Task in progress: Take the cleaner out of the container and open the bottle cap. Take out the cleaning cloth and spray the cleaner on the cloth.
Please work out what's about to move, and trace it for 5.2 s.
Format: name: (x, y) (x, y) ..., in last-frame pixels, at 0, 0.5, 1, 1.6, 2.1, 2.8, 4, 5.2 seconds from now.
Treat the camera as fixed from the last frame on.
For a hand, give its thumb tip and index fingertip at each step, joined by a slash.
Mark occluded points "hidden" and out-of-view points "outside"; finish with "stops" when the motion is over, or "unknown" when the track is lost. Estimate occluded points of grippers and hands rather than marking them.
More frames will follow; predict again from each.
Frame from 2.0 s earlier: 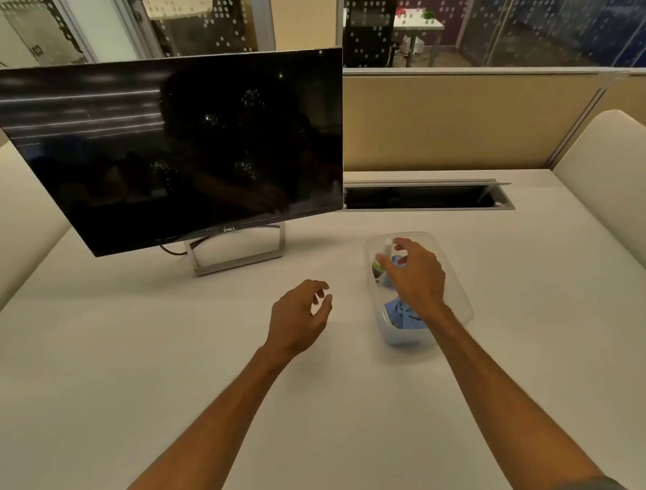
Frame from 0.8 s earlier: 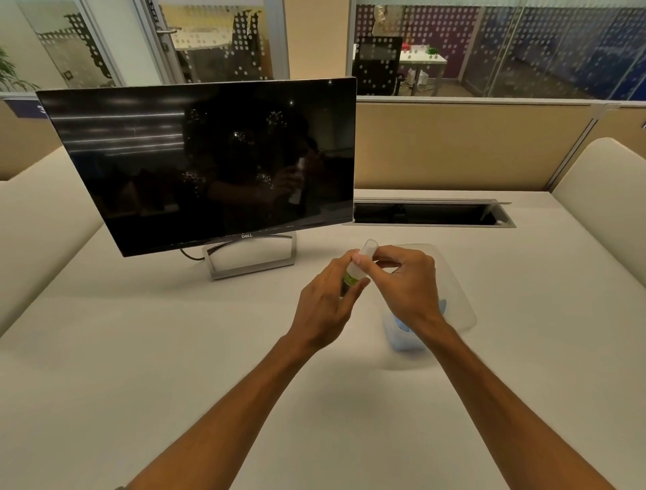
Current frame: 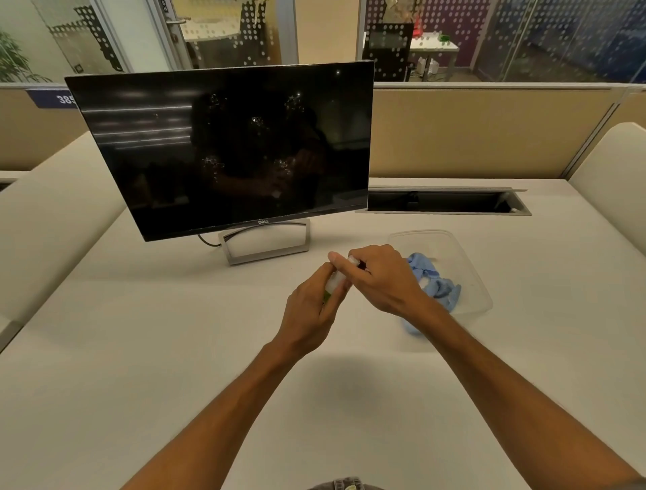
white spray bottle with green label: (335, 282) (330, 281) (314, 284) (312, 287) (315, 287) (380, 282) (475, 278) (394, 293)
small clear bottle cap: (353, 262) (348, 261) (356, 276) (352, 293) hidden hidden hidden (347, 296)
small blue cleaning cloth: (421, 266) (421, 266) (421, 266) (421, 266) (421, 266) (421, 266) (431, 274) (330, 280)
left hand: (346, 280)/(341, 261) (342, 278)/(344, 268) (321, 284)/(322, 284) (320, 287)/(324, 283) (326, 287)/(328, 279) (384, 261)/(374, 250) (419, 269)/(418, 263) (326, 275)/(337, 277)
right hand: (338, 255)/(354, 279) (343, 248)/(351, 269) (350, 283)/(352, 270) (351, 298)/(348, 285) (344, 290)/(343, 272) (375, 276)/(388, 247) (469, 263)/(480, 248) (411, 242)/(389, 283)

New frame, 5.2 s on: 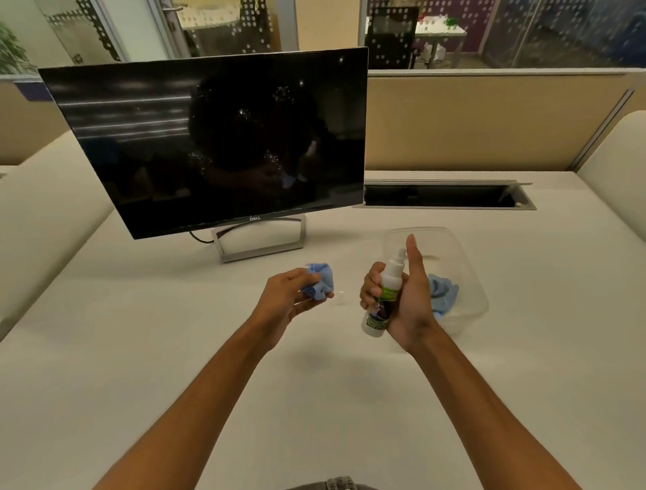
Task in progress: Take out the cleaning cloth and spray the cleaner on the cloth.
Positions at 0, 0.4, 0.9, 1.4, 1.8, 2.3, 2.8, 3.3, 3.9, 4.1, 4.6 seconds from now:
white spray bottle with green label: (385, 297) (382, 297) (384, 301) (368, 295) (365, 304) (359, 311) (355, 311) (353, 311) (350, 308) (351, 311) (342, 297)
small blue cleaning cloth: (319, 281) (309, 289) (314, 284) (314, 277) (309, 274) (306, 273) (305, 272) (304, 274) (303, 275) (303, 276) (290, 280)
left hand: (315, 275)/(327, 278) (306, 283)/(314, 280) (307, 273)/(317, 275) (306, 267)/(318, 270) (300, 269)/(312, 274) (297, 266)/(308, 270) (298, 265)/(310, 270) (298, 266)/(308, 274) (297, 267)/(308, 273) (296, 269)/(307, 272) (285, 275)/(295, 285)
right hand: (403, 243)/(379, 286) (406, 242)/(379, 282) (392, 242)/(369, 289) (369, 242)/(358, 286) (345, 255)/(356, 292) (334, 265)/(349, 300) (331, 265)/(345, 300) (331, 269)/(341, 303) (328, 263)/(338, 301) (328, 269)/(337, 303) (328, 284)/(334, 282)

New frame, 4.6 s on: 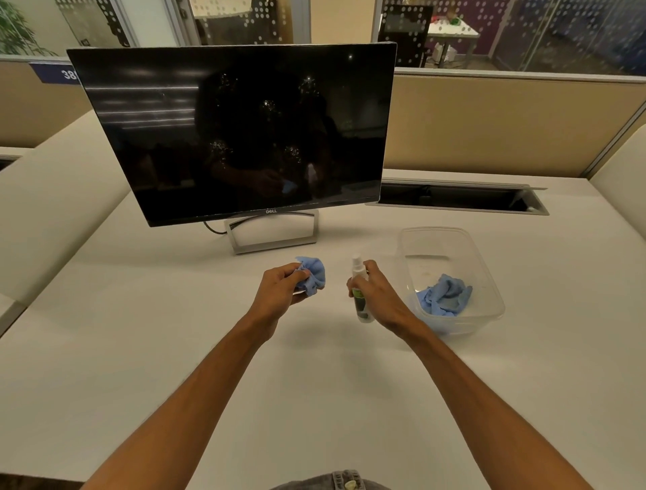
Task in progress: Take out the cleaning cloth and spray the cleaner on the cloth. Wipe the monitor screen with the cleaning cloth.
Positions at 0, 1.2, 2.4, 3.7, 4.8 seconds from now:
white spray bottle with green label: (361, 293) (350, 300) stops
small blue cleaning cloth: (311, 274) (305, 270) (239, 179) (166, 163) (140, 194)
left hand: (305, 268)/(316, 278) (298, 264)/(301, 262) (212, 197)/(215, 192) (108, 146)/(114, 136) (110, 159)/(129, 148)
right hand: (348, 279)/(353, 277) (354, 256)/(363, 242) (238, 186)/(241, 174) (179, 172)/(171, 162) (156, 203)/(149, 194)

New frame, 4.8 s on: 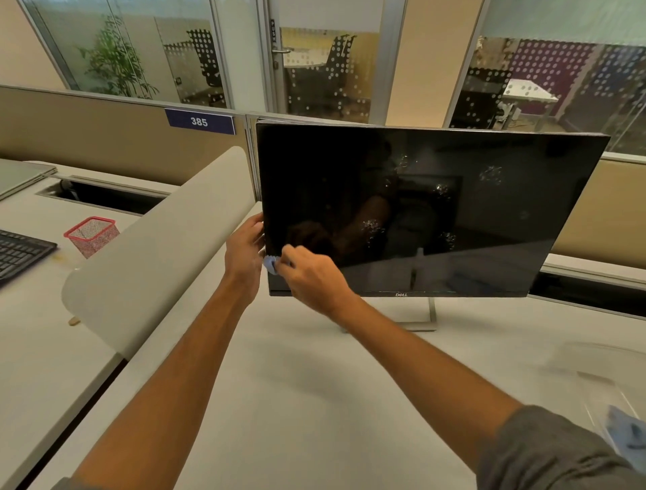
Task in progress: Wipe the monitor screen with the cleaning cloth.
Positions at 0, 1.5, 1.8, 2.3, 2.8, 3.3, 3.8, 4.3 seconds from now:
small blue cleaning cloth: (274, 264) (360, 275) (399, 138) (388, 265) (437, 183) (425, 230) (479, 177) (452, 222)
left hand: (256, 226)/(272, 214) (262, 175)/(267, 173) (262, 176)/(269, 173) (262, 196)/(262, 193) (292, 176)/(266, 144) (385, 137)/(376, 114) (434, 123)/(419, 119) (434, 120)/(419, 119)
right hand: (287, 274)/(283, 265) (380, 271)/(369, 260) (420, 144)/(412, 134) (403, 273)/(399, 269) (462, 185)/(451, 178) (442, 236)/(435, 237) (504, 183)/(495, 176) (469, 226)/(462, 225)

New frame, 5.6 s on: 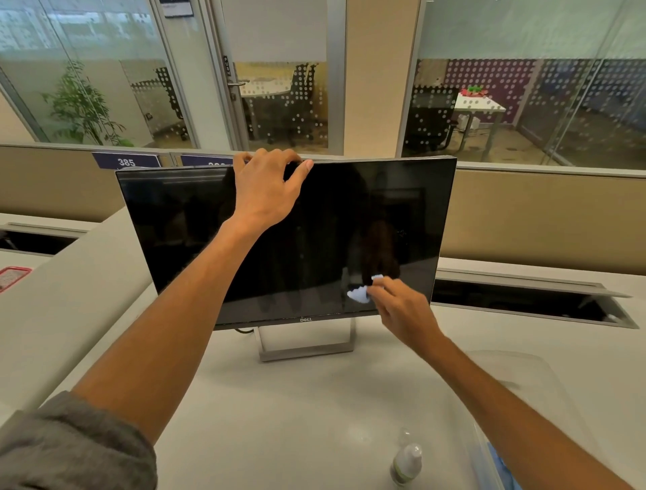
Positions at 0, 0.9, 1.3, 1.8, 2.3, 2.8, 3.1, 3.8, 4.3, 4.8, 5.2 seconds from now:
small blue cleaning cloth: (362, 293) (387, 280) (376, 217) (356, 241) (401, 218) (444, 171) (433, 242) (423, 300) (400, 303) (329, 308) (304, 309)
left hand: (309, 154)/(304, 159) (310, 155)/(304, 156) (311, 156)/(304, 158) (309, 156)/(305, 159) (311, 156)/(304, 159) (309, 155)/(304, 157) (307, 154)/(305, 153) (233, 172)/(227, 155) (163, 236)/(123, 215) (148, 277)/(152, 260) (149, 283)/(154, 266)
right hand: (373, 305)/(371, 294) (398, 291)/(397, 282) (391, 218)/(388, 208) (369, 245)/(368, 242) (414, 224)/(414, 216) (450, 179)/(451, 171) (434, 253)/(438, 246) (424, 308)/(430, 302) (394, 306)/(401, 308) (325, 311)/(332, 313) (298, 308)/(306, 318)

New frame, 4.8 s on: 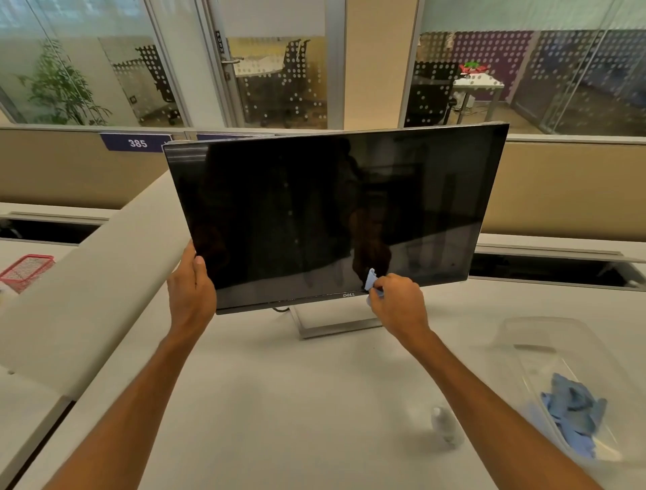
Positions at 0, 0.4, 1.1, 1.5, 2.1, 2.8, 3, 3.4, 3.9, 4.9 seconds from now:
small blue cleaning cloth: (372, 282) (349, 284) (258, 295) (221, 301) (240, 301) (352, 284) (381, 281) (442, 275) (353, 228) (178, 171)
left hand: (197, 255)/(195, 239) (198, 261)/(198, 245) (201, 269)/(201, 255) (201, 272)/(206, 262) (205, 277)/(200, 256) (203, 276)/(200, 254) (203, 276)/(200, 254) (201, 277)/(198, 254) (192, 256)/(194, 236) (194, 238)/(192, 215)
right hand: (370, 285)/(375, 287) (345, 282)/(351, 292) (254, 304)/(260, 301) (218, 313)/(225, 302) (253, 321)/(255, 309) (359, 301)/(362, 291) (388, 294)/(390, 286) (448, 283)/(447, 276) (358, 229)/(354, 218) (204, 184)/(194, 162)

